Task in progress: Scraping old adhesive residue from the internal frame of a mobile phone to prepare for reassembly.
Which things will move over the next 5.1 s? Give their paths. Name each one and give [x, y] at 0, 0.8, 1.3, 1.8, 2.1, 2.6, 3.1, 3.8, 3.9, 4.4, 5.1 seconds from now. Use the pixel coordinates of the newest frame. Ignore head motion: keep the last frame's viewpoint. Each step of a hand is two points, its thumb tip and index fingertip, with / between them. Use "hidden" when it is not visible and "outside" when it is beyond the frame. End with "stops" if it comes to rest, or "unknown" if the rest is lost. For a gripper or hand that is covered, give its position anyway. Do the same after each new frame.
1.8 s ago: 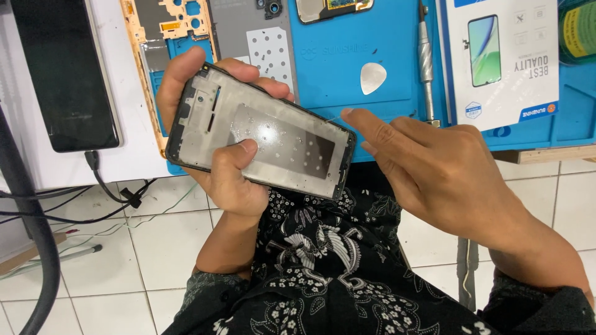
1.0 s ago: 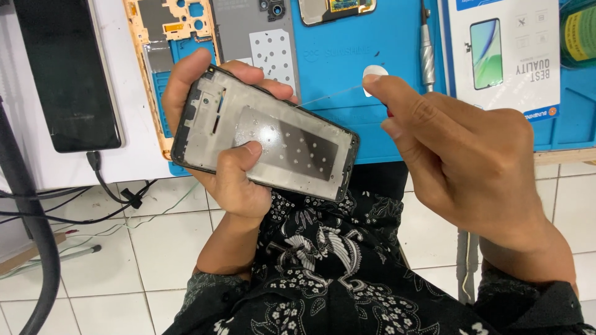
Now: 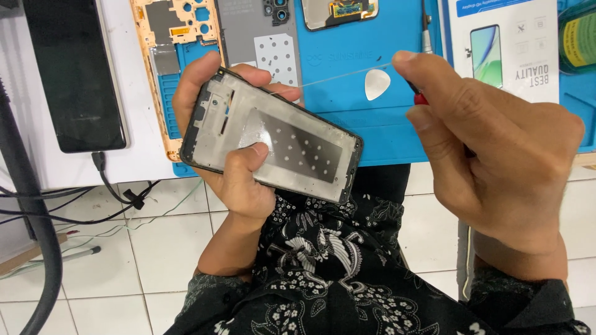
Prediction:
phone internal frame, silver with black rim: [272, 137] [272, 139] [269, 141] [269, 141] [272, 141] [263, 149] [262, 160] [256, 138] [258, 139] stops
red-handled scraping tool: [420, 98] [414, 133] [411, 149] [453, 164] [414, 159] [426, 167] [442, 179] [369, 155] [351, 139] [350, 138] [345, 138]
thin translucent adhesive strand: [340, 76] [380, 93] [401, 101] [408, 90] stops
left hand: [260, 141]/[212, 63] [260, 144]/[213, 61] [259, 148]/[212, 66] [260, 147]/[214, 68] [260, 149]/[213, 71] [230, 153]/[158, 79] [226, 164]/[137, 87] [239, 148]/[184, 77] [242, 151]/[185, 82] [239, 155]/[186, 85] [241, 149]/[190, 77]
right hand: [416, 118]/[417, 76] [434, 101]/[417, 66] [440, 165]/[382, 116] [424, 184]/[455, 170] [414, 163]/[395, 138] [397, 172]/[395, 140] [381, 186]/[379, 156] [371, 178]/[363, 139] [369, 172]/[356, 136] [375, 174]/[356, 135] [364, 155]/[354, 135]

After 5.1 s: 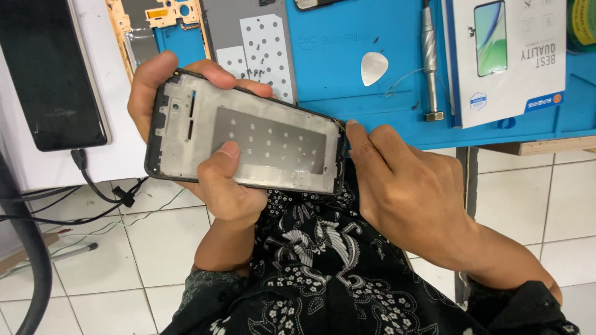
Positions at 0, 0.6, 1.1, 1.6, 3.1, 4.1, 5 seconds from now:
right hand: [362, 145]/[352, 124] [361, 148]/[351, 123] [368, 153]/[350, 123] [353, 147]/[352, 126] [361, 148]/[349, 124] [360, 143]/[349, 122] [346, 133]/[355, 142]

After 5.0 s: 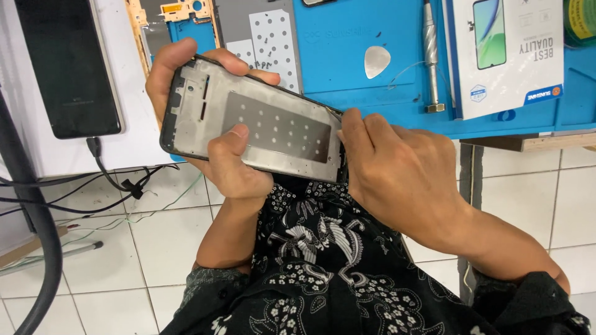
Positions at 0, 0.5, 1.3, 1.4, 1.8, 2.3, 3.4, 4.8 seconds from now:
right hand: [350, 123]/[359, 132] [375, 140]/[357, 121] [358, 131]/[356, 119] [379, 145]/[354, 114] [370, 130]/[360, 138] [344, 124]/[358, 140] [337, 124]/[354, 125] [388, 127]/[357, 110]

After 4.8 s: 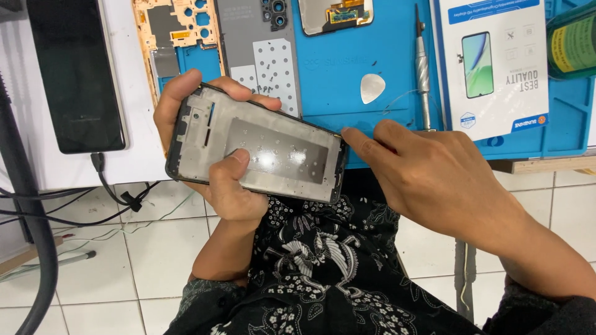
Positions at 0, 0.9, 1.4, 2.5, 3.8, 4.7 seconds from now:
red-handled scraping tool: [340, 136] [344, 138] [327, 131] [325, 133] [342, 139] [330, 139]
left hand: [241, 151]/[194, 77] [239, 152]/[192, 78] [240, 154]/[193, 80] [242, 153]/[195, 80] [245, 156]/[195, 86] [244, 157]/[196, 92]
right hand: [380, 150]/[351, 133] [385, 165]/[352, 134] [378, 149]/[339, 126] [367, 145]/[340, 129] [376, 173]/[349, 137] [343, 163]/[340, 136]

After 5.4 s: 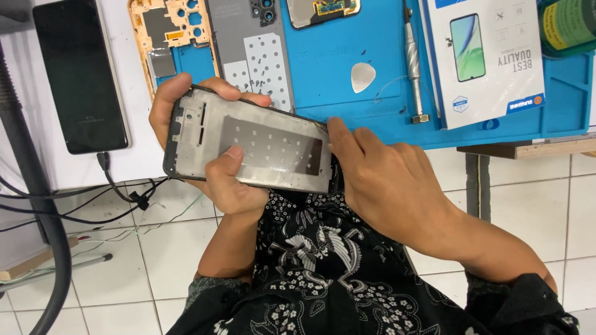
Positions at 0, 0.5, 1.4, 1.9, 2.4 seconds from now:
left hand: [236, 145]/[185, 84] [236, 146]/[183, 86] [234, 152]/[184, 97] [233, 146]/[180, 91] [230, 151]/[181, 96]
right hand: [362, 160]/[335, 123] [331, 144]/[333, 127] [338, 146]/[334, 131] [342, 148]/[334, 125] [321, 144]/[333, 131]

